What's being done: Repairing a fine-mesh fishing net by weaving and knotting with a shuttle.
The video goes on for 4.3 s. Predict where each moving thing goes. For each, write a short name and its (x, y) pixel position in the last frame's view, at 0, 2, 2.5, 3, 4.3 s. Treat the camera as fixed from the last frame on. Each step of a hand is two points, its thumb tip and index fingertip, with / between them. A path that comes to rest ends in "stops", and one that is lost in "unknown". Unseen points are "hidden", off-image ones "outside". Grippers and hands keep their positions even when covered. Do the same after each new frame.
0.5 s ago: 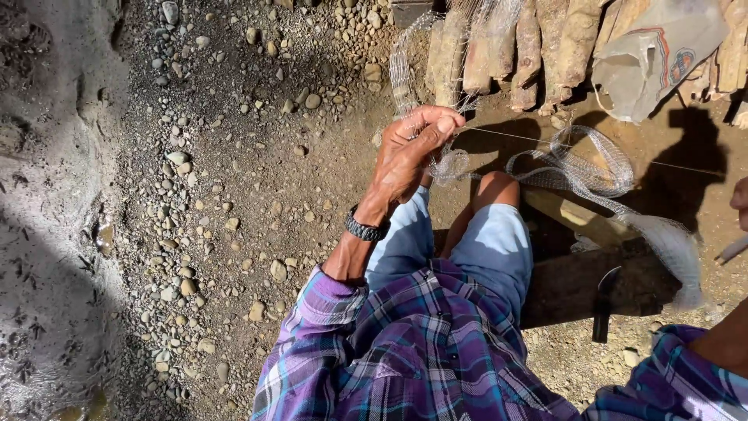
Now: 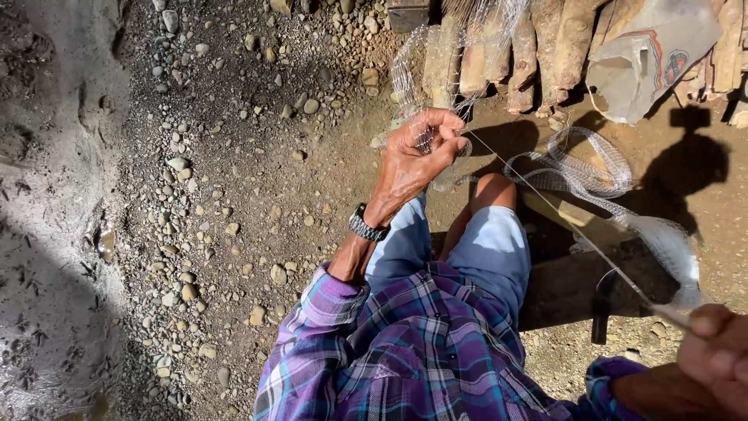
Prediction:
white fine-mesh fishing net: (456, 146) (470, 150) (468, 149) (463, 143) (480, 157)
wooden netting shuttle wound with white line: (678, 319) hidden hidden (739, 304) hidden
left hand: (467, 145)/(462, 122) (471, 151)/(471, 142) (468, 150)/(470, 143) (449, 131)/(455, 132) (455, 150)/(463, 153)

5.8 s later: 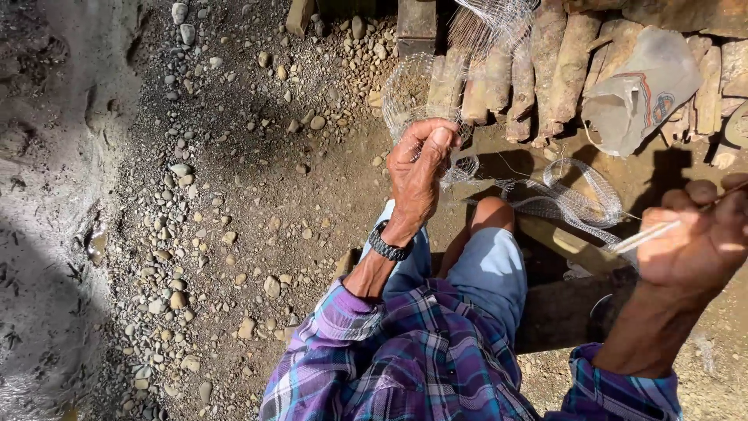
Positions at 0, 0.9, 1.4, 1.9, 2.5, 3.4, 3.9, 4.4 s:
white fine-mesh fishing net: (460, 152) (466, 158) (458, 151) (477, 164) (485, 166) (485, 163) (484, 168) (490, 163)
wooden netting shuttle wound with white line: (650, 234) (604, 63) (473, 179) (705, 302) hidden hidden hidden hidden
left hand: (444, 136)/(456, 133) (448, 144)/(463, 141) (441, 142)/(454, 142) (463, 153)/(476, 153) (474, 165)/(485, 156) (482, 171)/(480, 166) (478, 158)/(480, 157) (481, 157)/(481, 155)
right hand: (677, 194)/(682, 180) (540, 102)/(522, 93) (481, 221)/(468, 225) outside/(747, 345) (505, 321)/(505, 308) (357, 380)/(348, 349) (590, 98)/(597, 92) (512, 146)/(511, 138)

